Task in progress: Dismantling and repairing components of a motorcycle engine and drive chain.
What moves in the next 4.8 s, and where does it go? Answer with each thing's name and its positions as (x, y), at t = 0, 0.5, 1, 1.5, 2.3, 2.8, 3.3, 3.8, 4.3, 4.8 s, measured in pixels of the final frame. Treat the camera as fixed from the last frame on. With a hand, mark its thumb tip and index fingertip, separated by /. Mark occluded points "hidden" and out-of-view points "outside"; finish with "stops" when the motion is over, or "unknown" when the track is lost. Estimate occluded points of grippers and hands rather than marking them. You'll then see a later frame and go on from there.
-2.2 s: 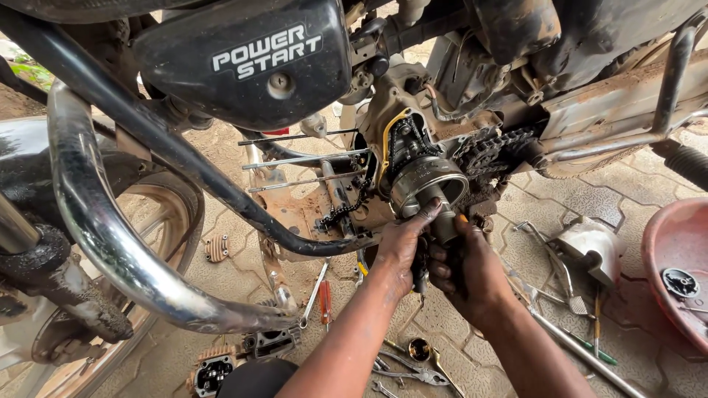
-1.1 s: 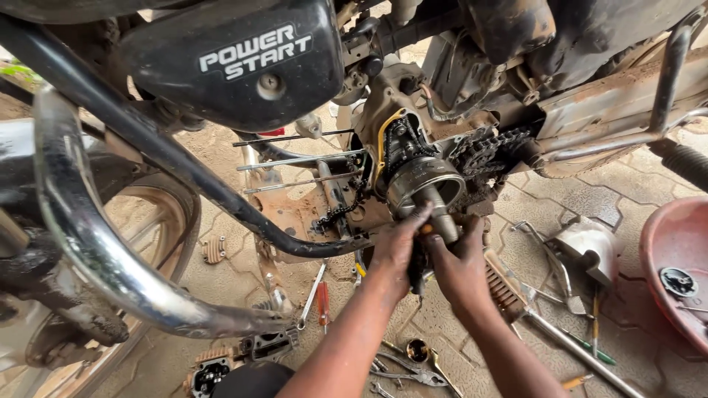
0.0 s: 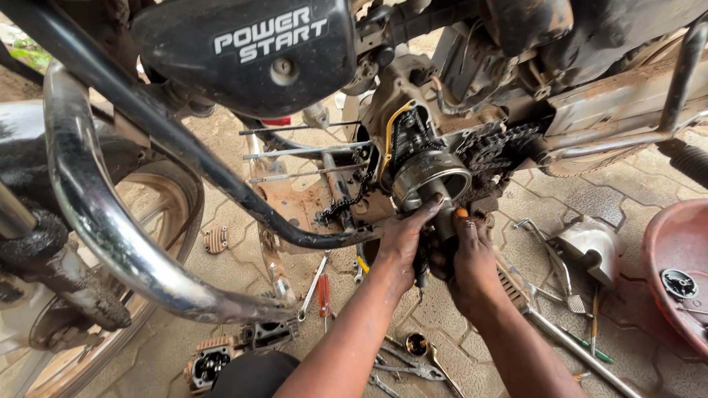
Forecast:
cylindrical steel flywheel puller body: (440, 208) (440, 207) (440, 207) (458, 232) (438, 213) stops
left hand: (438, 200)/(437, 210) (438, 203)/(437, 223) (437, 205)/(434, 217) (442, 220)/(442, 221) (450, 228)/(454, 231) (447, 211)/(447, 217) (443, 206)/(444, 209) (436, 203)/(440, 211) (444, 206)/(445, 218) (442, 201)/(440, 213)
right hand: (465, 215)/(453, 223) (461, 215)/(445, 225) (464, 222)/(458, 218) (468, 243)/(478, 231) (440, 255)/(463, 219) (445, 234)/(466, 218) (442, 243)/(461, 219) (435, 235)/(464, 213) (454, 226)/(462, 222) (467, 212)/(452, 222)

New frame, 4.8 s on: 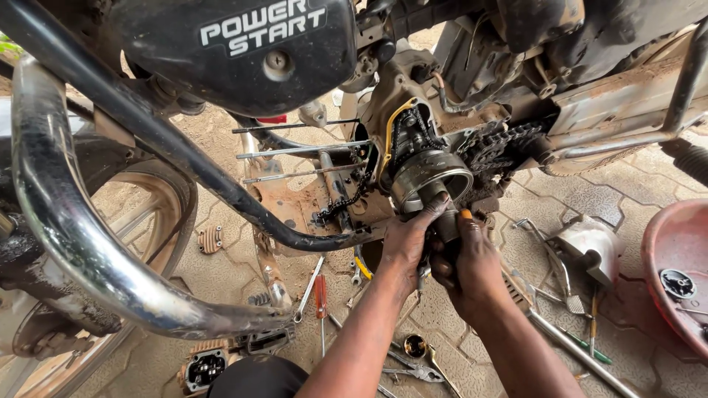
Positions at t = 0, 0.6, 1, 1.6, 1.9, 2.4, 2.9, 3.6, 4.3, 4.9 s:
cylindrical steel flywheel puller body: (441, 211) (443, 208) (450, 207) (459, 211) (470, 206) (474, 203) (460, 199) (461, 203) (454, 198) (465, 212)
threaded puller bolt with sliding T-handle: (421, 271) (423, 274) (425, 267) (425, 272) (432, 268) (437, 265) (439, 268) (427, 278) (414, 274) (411, 269)
left hand: (444, 201)/(442, 213) (444, 203)/(441, 211) (439, 208)/(442, 209) (452, 208)/(453, 212) (457, 206)/(462, 211) (456, 202)/(462, 210) (460, 200)/(460, 207) (435, 202)/(423, 236) (426, 194)/(425, 205) (429, 189)/(432, 218)
right hand: (470, 213)/(455, 223) (466, 216)/(463, 217) (457, 223)/(462, 218) (449, 238)/(475, 220) (452, 235)/(483, 218) (458, 226)/(481, 218) (467, 223)/(465, 228) (447, 222)/(480, 203) (437, 221)/(453, 212) (622, 194)/(586, 198)

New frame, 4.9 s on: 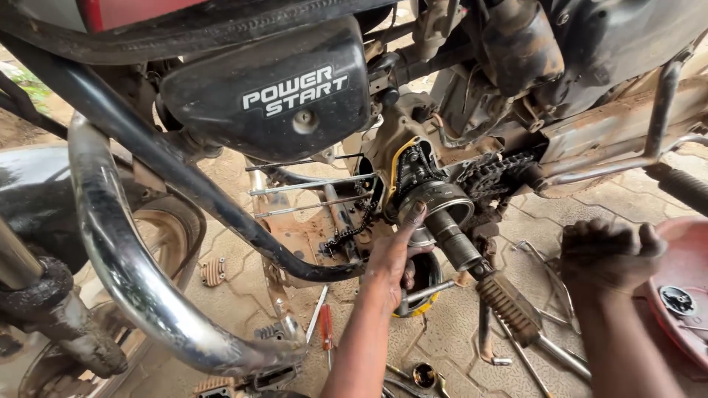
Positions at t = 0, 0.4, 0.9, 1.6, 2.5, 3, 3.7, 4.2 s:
cylindrical steel flywheel puller body: (451, 238) (451, 238) (451, 238) (449, 226) (446, 229) (445, 225) (461, 243) (461, 243)
threaded puller bolt with sliding T-handle: (405, 296) (405, 301) (413, 304) (419, 296) (418, 299) (414, 297) (456, 353) (469, 353)
left hand: (419, 219)/(425, 245) (417, 223)/(419, 247) (424, 223)/(426, 244) (421, 219)/(429, 237) (412, 220)/(423, 239) (416, 223)/(424, 244) (405, 271)/(425, 304) (431, 285)/(450, 323)
right hand: (600, 221)/(567, 225) (552, 209)/(529, 195) (484, 209)/(510, 198) (441, 253)/(451, 252) (428, 248)/(443, 239) (426, 251)/(434, 238) (447, 370)/(452, 334) (472, 369)/(469, 334)

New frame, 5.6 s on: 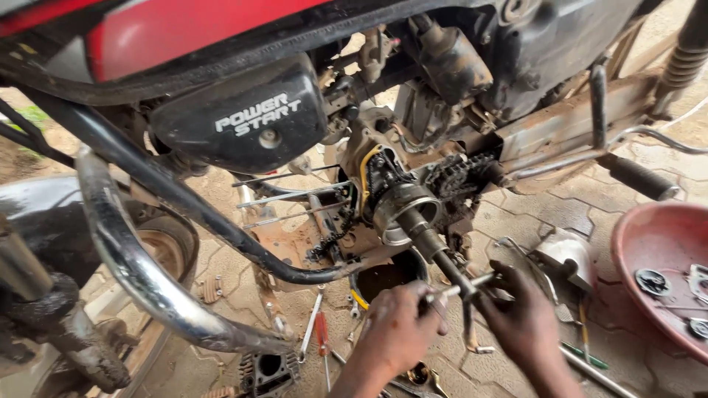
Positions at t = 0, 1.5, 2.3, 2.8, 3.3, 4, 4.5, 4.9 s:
threaded puller bolt with sliding T-handle: (456, 277) (452, 272) (457, 273) (465, 270) (460, 271) (456, 271) (473, 256) (457, 273)
left hand: (443, 306)/(433, 308) (440, 299)/(429, 302) (430, 267)/(423, 271) (462, 289)/(454, 279) (457, 282)/(463, 299) (423, 288)/(421, 298) (485, 254)/(485, 215) (448, 275)/(438, 293)
right hand: (474, 297)/(497, 260) (474, 274)/(469, 270) (477, 286)/(477, 274) (481, 258)/(457, 257) (534, 232)/(524, 216) (457, 284)/(502, 242) (464, 271)/(458, 265) (471, 264)/(449, 263)

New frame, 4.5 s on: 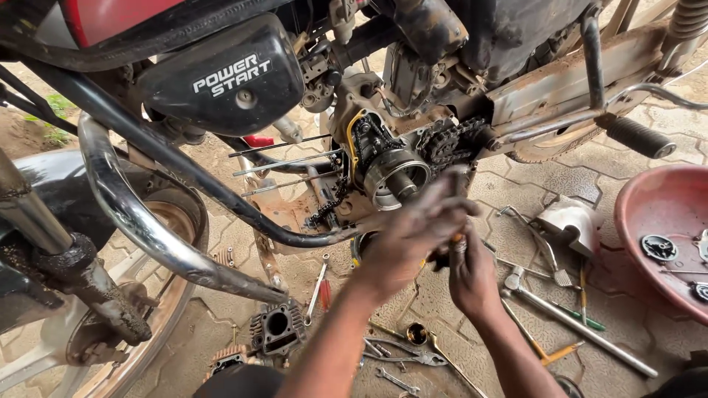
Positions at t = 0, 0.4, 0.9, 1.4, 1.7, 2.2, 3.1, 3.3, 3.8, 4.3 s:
threaded puller bolt with sliding T-handle: (452, 221) (441, 240) (440, 238) (434, 243) (481, 219) (440, 237) (435, 226) (442, 230) (442, 245) (438, 242)
left hand: (453, 213)/(460, 178) (430, 240)/(422, 259) (443, 252)/(440, 267) (400, 260)/(396, 264) (475, 227)/(475, 201) (429, 251)/(423, 252) (388, 232)/(388, 221) (386, 217)/(393, 222) (438, 230)/(434, 228) (434, 230)/(440, 229)
right hand: (448, 238)/(444, 233) (456, 232)/(436, 232) (501, 219)/(494, 208) (417, 265)/(454, 219) (456, 226)/(453, 215) (483, 223)/(464, 223) (436, 239)/(444, 224) (443, 233)/(436, 236) (480, 231)/(474, 249) (452, 248)/(461, 225)

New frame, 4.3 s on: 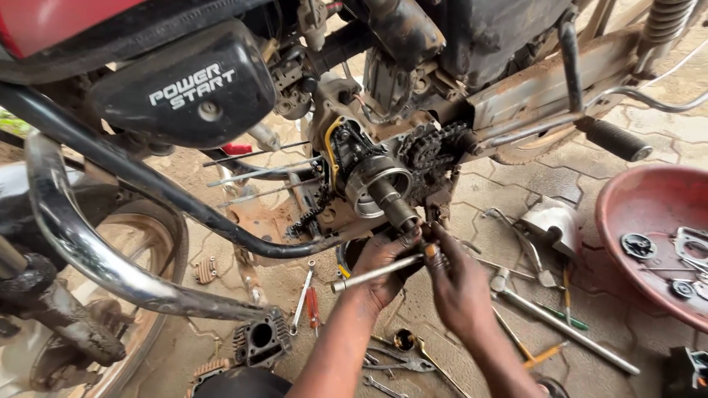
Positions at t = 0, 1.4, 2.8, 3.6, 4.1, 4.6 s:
threaded puller bolt with sliding T-handle: (421, 249) (409, 266) (428, 250) (423, 230) (419, 245) (424, 250)
left hand: (417, 236)/(424, 235) (414, 234)/(423, 232) (414, 233)/(423, 231) (430, 255)/(438, 228) (376, 220)/(416, 221) (417, 255)/(410, 253)
right hand: (436, 254)/(444, 231) (403, 282)/(401, 244) (465, 220)/(468, 212) (391, 257)/(375, 251) (440, 255)/(454, 234) (476, 201)/(502, 180)

